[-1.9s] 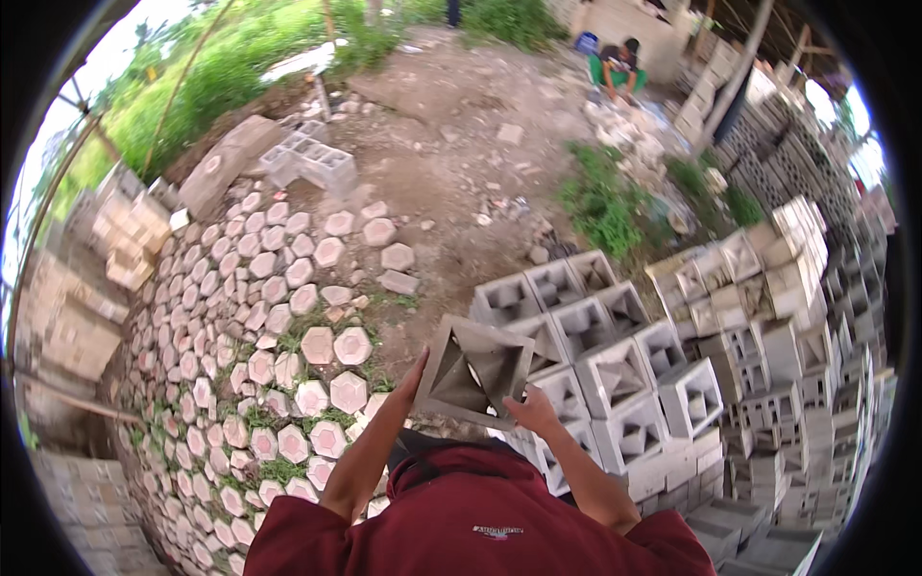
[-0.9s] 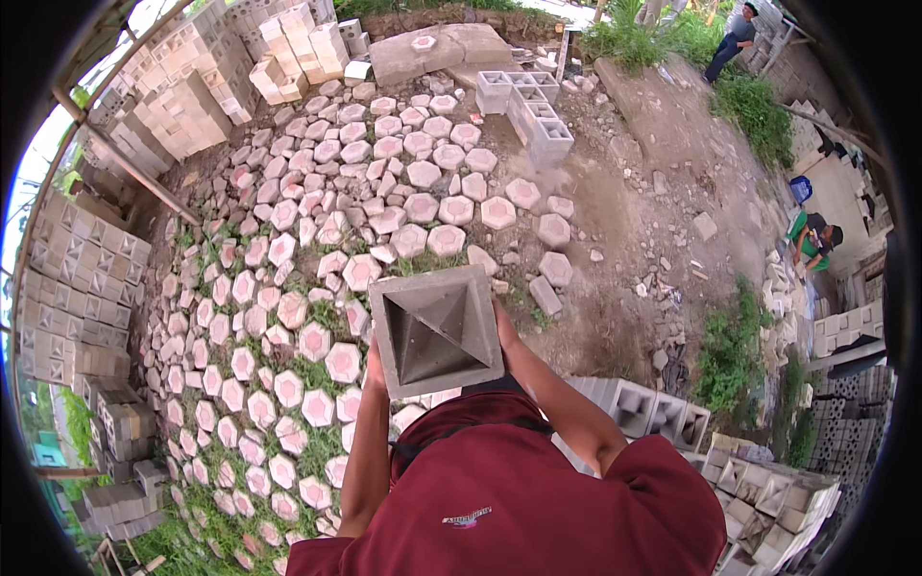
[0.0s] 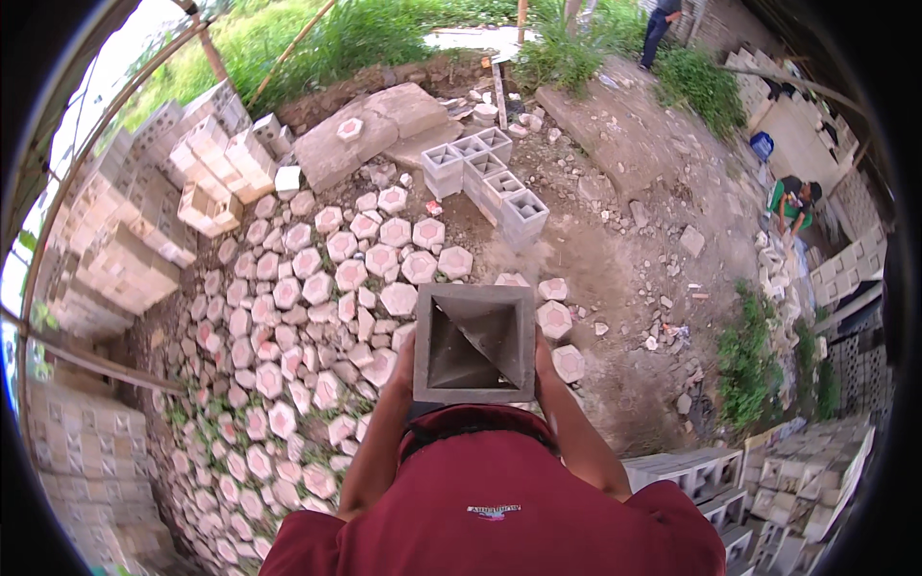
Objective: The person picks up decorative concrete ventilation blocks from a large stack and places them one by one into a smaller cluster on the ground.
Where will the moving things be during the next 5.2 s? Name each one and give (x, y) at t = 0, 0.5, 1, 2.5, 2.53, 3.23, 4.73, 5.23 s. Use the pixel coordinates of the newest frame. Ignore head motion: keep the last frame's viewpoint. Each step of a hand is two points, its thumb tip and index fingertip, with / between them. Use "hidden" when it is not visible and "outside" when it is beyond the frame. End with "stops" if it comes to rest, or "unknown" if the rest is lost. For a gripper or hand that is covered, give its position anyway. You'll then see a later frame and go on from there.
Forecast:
dark gray concrete ventilation block with triangular pattern: (475, 343) (412, 267) (402, 186) (451, 206) (452, 207) (455, 209) (458, 199) (458, 199)
left hand: (424, 329)/(444, 326) (365, 238)/(384, 240) (370, 174)/(381, 177) (425, 196)/(436, 201) (425, 197)/(436, 202) (432, 199)/(440, 200) (445, 138)/(446, 145) (435, 212)/(431, 217)
right hand: (537, 320)/(509, 319) (464, 243)/(445, 248) (439, 156)/(428, 170) (454, 209)/(457, 215) (455, 211)/(457, 217) (460, 213)/(462, 217) (443, 167)/(447, 173) (396, 237)/(397, 247)

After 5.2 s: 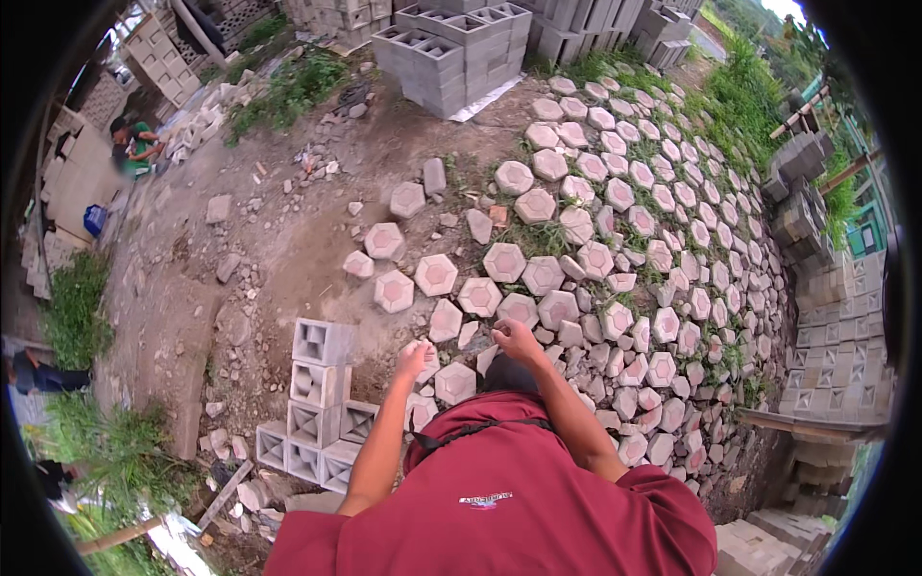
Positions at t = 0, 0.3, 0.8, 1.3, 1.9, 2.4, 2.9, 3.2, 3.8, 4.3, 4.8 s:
left hand: (428, 339)/(434, 345) (476, 271)/(478, 278) (452, 148)/(455, 156) (487, 68)/(489, 76) (498, 10)/(501, 15) outside outside outside outside outside outside/(484, 2)
right hand: (498, 332)/(502, 325) (523, 270)/(528, 265) (496, 167)/(501, 167) (525, 71)/(528, 74) (527, 6)/(528, 8) outside outside outside outside outside outside

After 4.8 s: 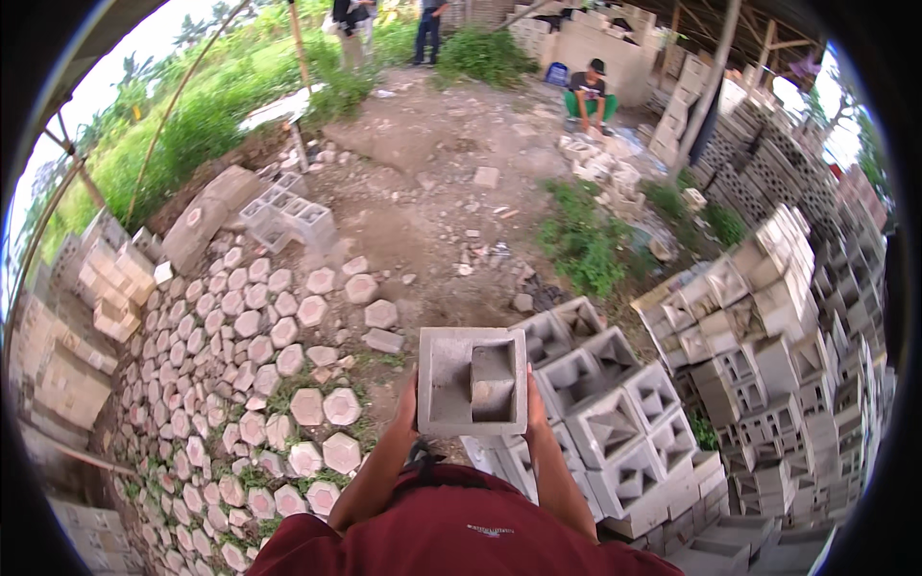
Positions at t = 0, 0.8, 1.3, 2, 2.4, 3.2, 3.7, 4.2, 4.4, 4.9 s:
light gray concrete ventilation block with curved insert: (473, 380) (289, 292) (241, 262) (199, 222) (201, 196) (214, 187) (232, 202) (257, 214) (262, 219) (270, 228)
left hand: (417, 364)/(442, 365) (252, 311)/(269, 302) (214, 288)/(228, 281) (179, 233)/(191, 230) (183, 204)/(192, 202) (208, 189)/(214, 192) (229, 205)/(233, 208) (253, 219)/(257, 223) (256, 223)/(260, 229) (265, 230)/(268, 237)
right hand: (533, 369)/(508, 369) (324, 260)/(316, 278) (266, 232)/(262, 250) (225, 204)/(220, 213) (222, 180)/(219, 189) (233, 187)/(231, 193) (243, 209)/(247, 217) (264, 217)/(266, 223) (269, 220)/(271, 228) (278, 231)/(280, 238)

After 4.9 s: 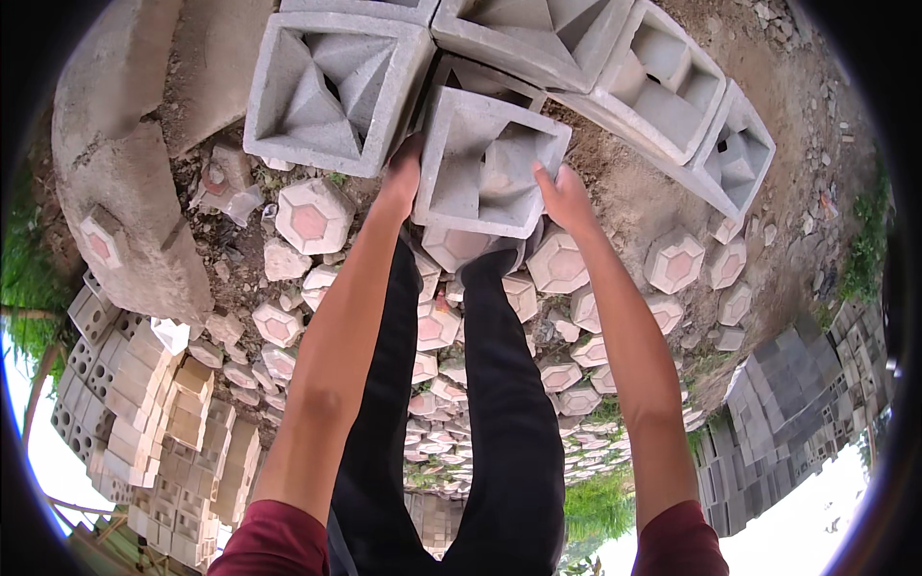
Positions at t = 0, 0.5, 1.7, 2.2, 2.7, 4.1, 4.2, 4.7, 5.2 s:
light gray concrete ventilation block with curved insert: (490, 163) (488, 151) (480, 121) (476, 126) (484, 132) stops
left hand: (420, 135)/(433, 142) (404, 146)/(411, 145) (387, 143)/(407, 123) (399, 143)/(415, 125) (451, 211)/(461, 212) (686, 508)/(690, 490) (689, 504)/(691, 486) (704, 490)/(707, 478) (721, 490)/(721, 482)
right hand: (538, 167)/(548, 180) (531, 154)/(545, 172) (557, 127)/(532, 140) (550, 126)/(530, 135) (584, 261)/(562, 253) (630, 535)/(622, 523) (645, 537)/(639, 526) (678, 520)/(672, 513) (702, 500)/(697, 494)

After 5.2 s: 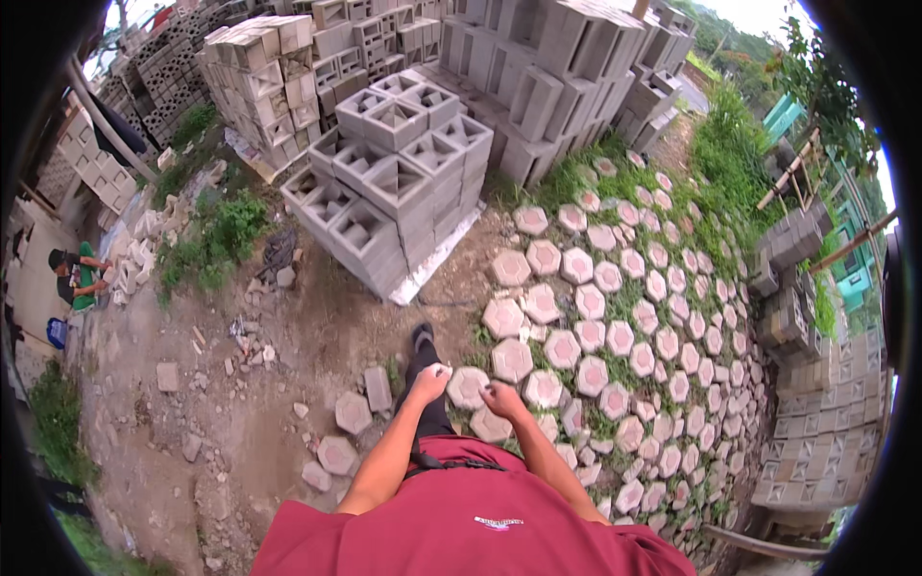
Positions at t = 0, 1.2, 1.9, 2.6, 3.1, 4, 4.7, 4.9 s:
gray concrete ventilation block with curved insert: (431, 102) (431, 102) (427, 107) (473, 109) (447, 109) (407, 277) (386, 461) (397, 519)
left hand: (451, 370)/(448, 370) (439, 131)/(437, 146) (431, 122)/(435, 131) (447, 129)/(461, 138) (418, 124)/(436, 122) (436, 333)/(415, 325) (452, 491)/(426, 489) (459, 540)/(435, 536)
right hand: (482, 392)/(489, 390) (467, 121)/(473, 123) (451, 113)/(446, 110) (501, 111)/(494, 110) (460, 97)/(453, 113) (352, 260)/(366, 287) (324, 468)/(358, 474) (337, 517)/(368, 520)

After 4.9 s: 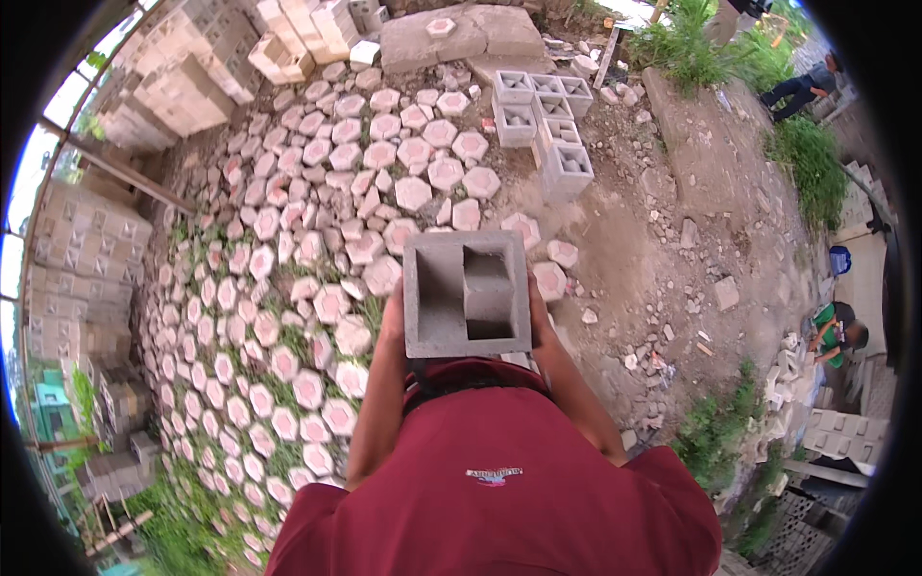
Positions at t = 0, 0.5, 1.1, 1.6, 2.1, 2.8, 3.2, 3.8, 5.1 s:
gray concrete ventilation block with curved insert: (467, 294) (444, 139) (477, 50) (504, 43) (501, 70) (518, 112) (519, 114) (519, 116) (524, 72)
left hand: (403, 272)/(429, 267) (402, 110)/(426, 120) (449, 35)/(464, 44) (495, 29)/(500, 45) (491, 60)/(485, 71) (496, 102)/(505, 108) (498, 103)/(505, 109) (499, 105)/(506, 108) (506, 72)/(501, 81)
right hand: (531, 270)/(500, 268) (507, 145)/(486, 148) (510, 52)/(500, 61) (510, 50)/(514, 58) (495, 77)/(498, 86) (513, 121)/(516, 128) (515, 125)/(518, 131) (533, 142)/(525, 147) (491, 87)/(489, 99)

